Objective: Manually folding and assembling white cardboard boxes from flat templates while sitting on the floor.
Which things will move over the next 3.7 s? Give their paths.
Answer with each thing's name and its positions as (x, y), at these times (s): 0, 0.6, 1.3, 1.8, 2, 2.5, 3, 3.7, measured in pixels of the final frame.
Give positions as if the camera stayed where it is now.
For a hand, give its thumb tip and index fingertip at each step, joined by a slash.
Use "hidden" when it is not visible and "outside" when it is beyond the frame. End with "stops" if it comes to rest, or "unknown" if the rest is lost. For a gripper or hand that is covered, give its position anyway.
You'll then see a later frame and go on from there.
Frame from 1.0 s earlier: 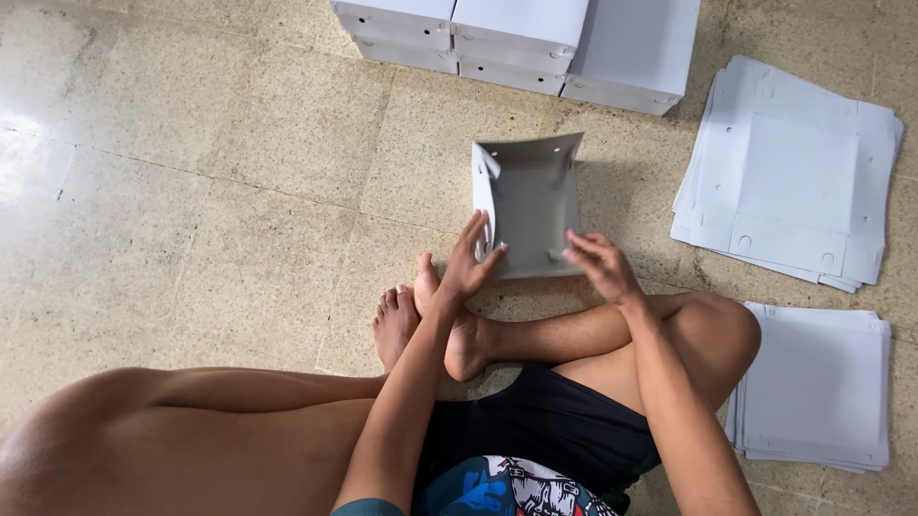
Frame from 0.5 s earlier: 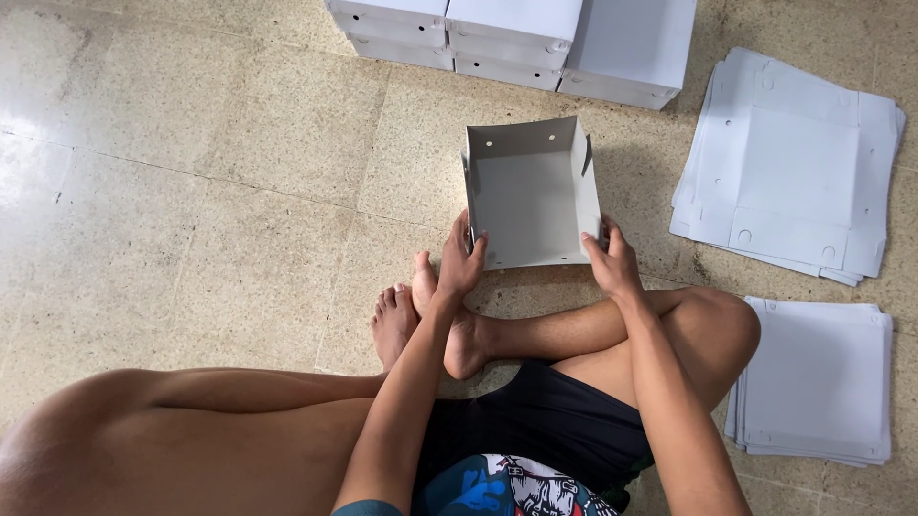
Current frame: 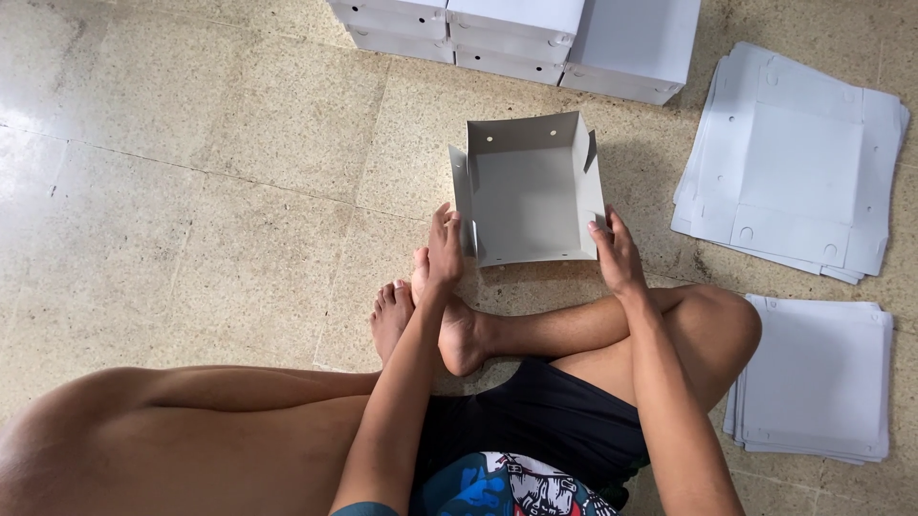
partly folded open white cardboard box: (528, 191) (552, 196) (550, 158) (555, 158) (557, 156) (548, 158) (553, 159) (535, 185)
left hand: (453, 208)/(447, 201) (438, 220)/(424, 182) (496, 240)/(461, 182) (483, 235)/(458, 184) (478, 234)/(441, 188) (487, 242)/(482, 191) (482, 241)/(458, 191) (539, 282)/(532, 266)
right hand: (588, 219)/(608, 205) (660, 225)/(664, 226) (612, 221)/(632, 208) (620, 217)/(633, 200) (635, 216)/(645, 205) (601, 218)/(602, 209) (616, 247)/(628, 220) (587, 234)/(622, 216)

